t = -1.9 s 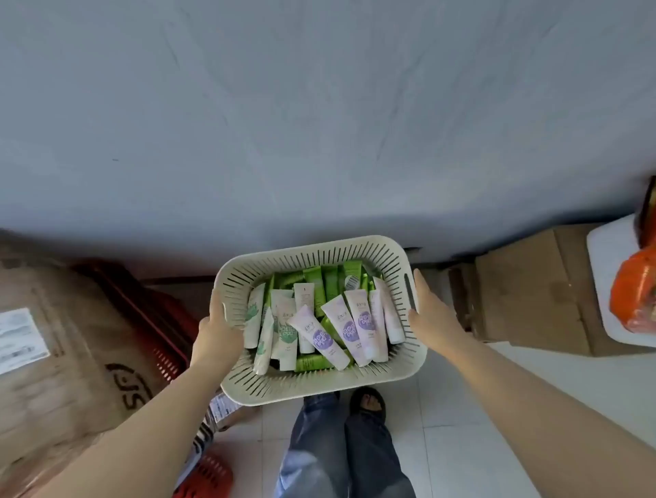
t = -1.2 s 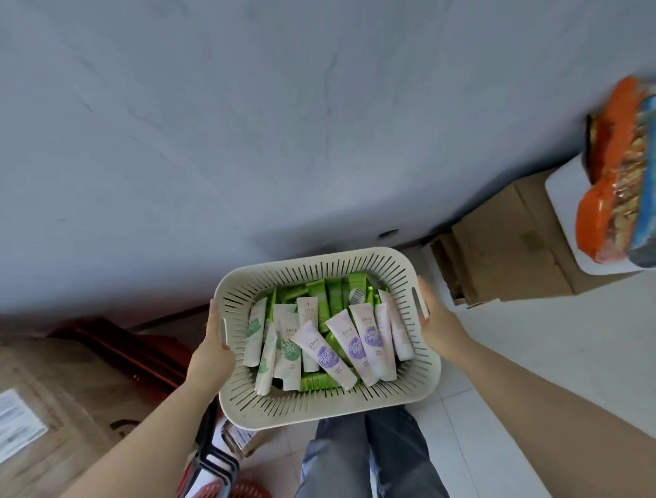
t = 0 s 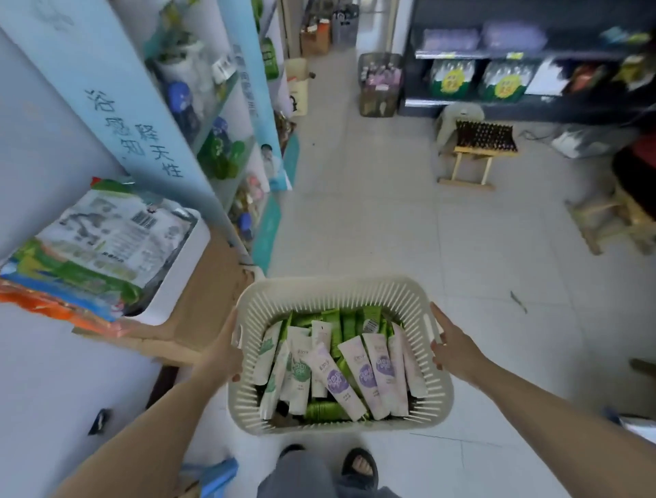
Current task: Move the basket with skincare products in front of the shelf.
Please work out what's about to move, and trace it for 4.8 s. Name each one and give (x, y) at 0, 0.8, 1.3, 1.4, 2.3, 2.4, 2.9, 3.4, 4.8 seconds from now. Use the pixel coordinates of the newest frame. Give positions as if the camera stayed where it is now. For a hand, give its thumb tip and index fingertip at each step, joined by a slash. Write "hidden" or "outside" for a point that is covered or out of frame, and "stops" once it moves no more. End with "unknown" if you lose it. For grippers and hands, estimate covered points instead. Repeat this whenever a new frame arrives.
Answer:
cream slotted plastic basket: (339, 354) (455, 222) (504, 161) (506, 149) (528, 71) (534, 64) (531, 38) (529, 16) (486, 59)
left hand: (252, 353)/(246, 301) (381, 188)/(394, 164) (433, 138)/(441, 118) (439, 127)/(446, 109) (475, 56)/(477, 46) (482, 50)/(484, 40) (485, 28)/(487, 20) (488, 10)/(486, 2) (458, 59)/(452, 52)
right hand: (433, 342)/(427, 302) (542, 255)/(546, 225) (582, 178)/(585, 159) (583, 166)/(586, 147) (589, 80)/(590, 70) (591, 72)/(592, 63) (582, 43)/(583, 36) (575, 17)/(573, 11) (514, 60)/(513, 48)

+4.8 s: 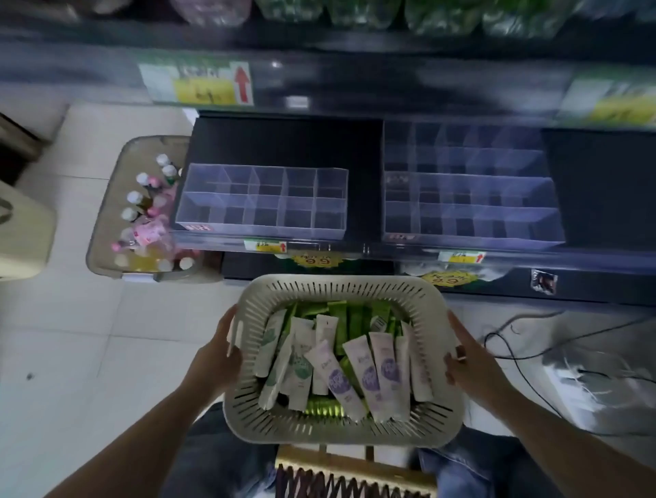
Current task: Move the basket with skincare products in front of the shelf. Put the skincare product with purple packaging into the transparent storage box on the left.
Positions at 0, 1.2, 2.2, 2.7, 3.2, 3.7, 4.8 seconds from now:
cream slotted plastic basket: (343, 359) (346, 350) (348, 343) stops
purple-label cream tube: (336, 380) (336, 380) (336, 380) (343, 356) (344, 357) (313, 329) (181, 158)
purple-label cream tube: (367, 378) (367, 378) (367, 378) (366, 357) (365, 359) (344, 330) (224, 157)
left hand: (250, 346)/(240, 304) (265, 333)/(270, 305) (326, 335)/(321, 324) (333, 337)/(325, 329) (333, 341)/(333, 336) (303, 319)/(306, 313) (137, 119)/(151, 117)
right hand: (445, 351)/(446, 306) (424, 353)/(420, 313) (365, 333)/(358, 314) (359, 332)/(353, 324) (358, 344)/(356, 335) (337, 323)/(334, 320) (216, 141)/(205, 137)

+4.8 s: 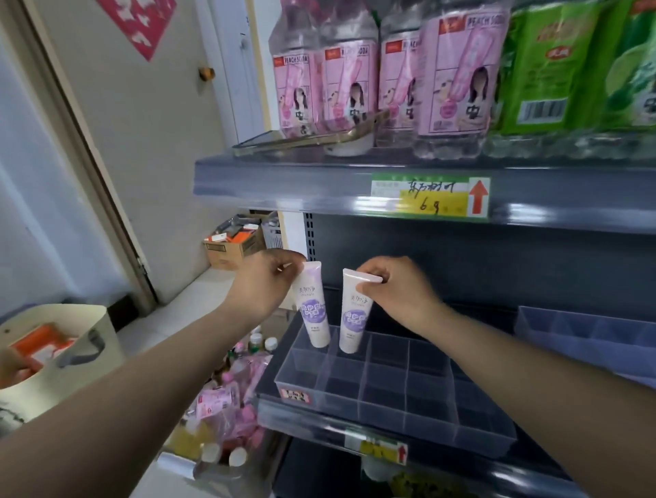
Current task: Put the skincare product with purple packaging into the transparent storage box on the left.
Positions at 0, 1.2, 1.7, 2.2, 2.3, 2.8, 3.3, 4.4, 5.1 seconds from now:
purple-label cream tube: (356, 311) (347, 334) stops
left hand: (296, 259)/(305, 261) (318, 311)/(320, 272) (423, 406)/(403, 328) outside/(550, 494) outside outside outside outside outside
right hand: (361, 289)/(352, 283) (356, 308)/(349, 276) (441, 421)/(425, 346) outside outside outside outside outside outside

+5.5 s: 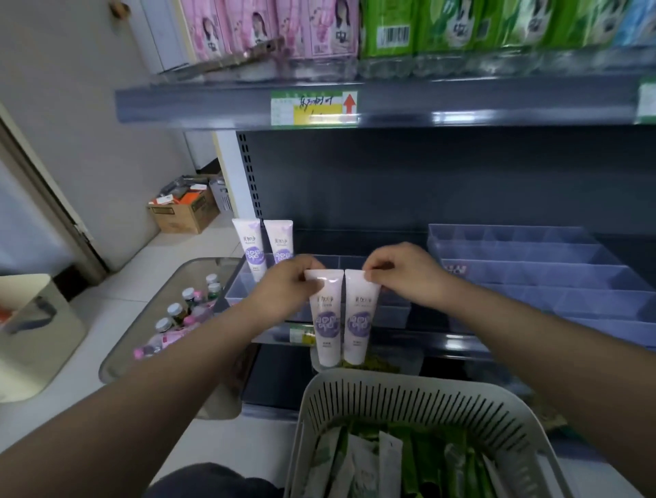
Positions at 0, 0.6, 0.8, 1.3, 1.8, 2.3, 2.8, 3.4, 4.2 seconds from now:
purple-label cream tube: (326, 317) (323, 232) (322, 234) (323, 254) stops
purple-label cream tube: (359, 317) (360, 226) (358, 230) (355, 253) stops
purple-label cream tube: (494, 477) (494, 477) (494, 477) (494, 477) (494, 477) (494, 477) (494, 477) (494, 477) outside
left hand: (320, 280)/(325, 280) (313, 202)/(319, 199) (311, 206)/(318, 203) (314, 226)/(320, 224) (318, 230)/(325, 212) (366, 252)/(365, 207) (419, 314)/(415, 255) (433, 404)/(427, 347) (367, 433)/(388, 414)
right hand: (366, 274)/(362, 278) (374, 188)/(367, 193) (369, 194)/(363, 198) (359, 221)/(354, 225) (359, 227)/(352, 213) (379, 257)/(375, 209) (433, 330)/(430, 268) (489, 422)/(477, 372) (485, 461)/(485, 464)

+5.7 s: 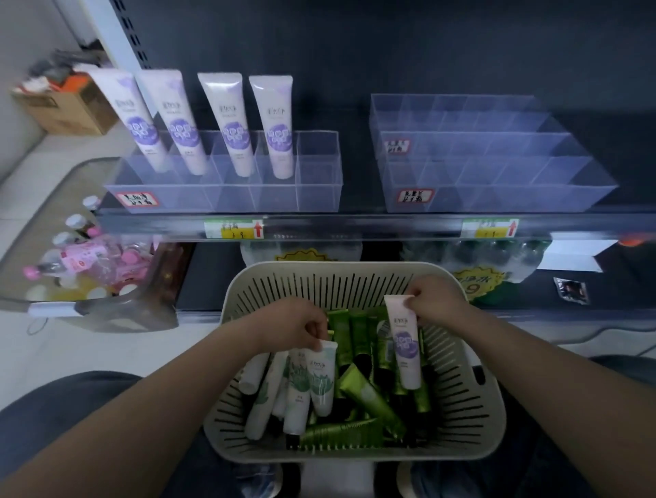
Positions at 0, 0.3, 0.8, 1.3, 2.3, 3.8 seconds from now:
purple-label cream tube: (404, 341) (380, 320) (343, 248) (309, 132) (311, 127) (313, 126)
white tube with green label: (322, 377) (310, 338) (235, 251) (138, 138) (119, 149) (112, 144)
left hand: (324, 345)/(325, 340) (306, 308)/(309, 307) (215, 201)/(229, 205) (92, 59)/(111, 67) (88, 103)/(102, 103) (259, 214)/(235, 144)
right hand: (409, 300)/(405, 307) (383, 277)/(380, 283) (349, 199)/(340, 199) (324, 70)/(312, 65) (321, 87)/(306, 83) (329, 201)/(318, 134)

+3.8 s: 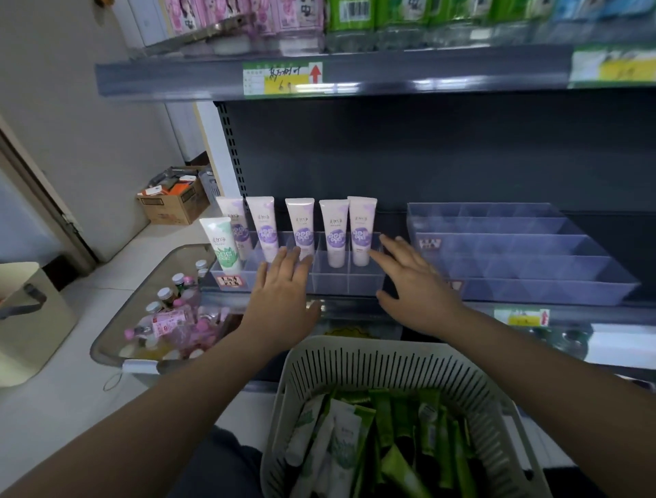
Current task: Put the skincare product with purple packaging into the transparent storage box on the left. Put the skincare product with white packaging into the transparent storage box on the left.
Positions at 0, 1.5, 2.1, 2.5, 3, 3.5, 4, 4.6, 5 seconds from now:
white tube with green label: (316, 455) (315, 461) (318, 464) (316, 464) (320, 406) (289, 300) (257, 225) (259, 243) (258, 247)
white tube with green label: (344, 450) (345, 483) (348, 482) (357, 466) (367, 403) (341, 303) (304, 228) (298, 246) (295, 246)
left hand: (323, 297)/(310, 247) (334, 423)/(340, 419) (336, 430)/(339, 428) (327, 429)/(327, 426) (318, 370)/(325, 370) (281, 257)/(294, 258) (242, 188)/(255, 187) (245, 216)/(256, 216) (242, 225)/(265, 206)
right hand: (376, 289)/(368, 241) (339, 444)/(346, 430) (349, 430)/(353, 421) (360, 422)/(360, 415) (364, 373)/(364, 366) (342, 269)/(335, 266) (310, 189)/(302, 189) (296, 214)/(290, 214) (294, 218)/(284, 203)

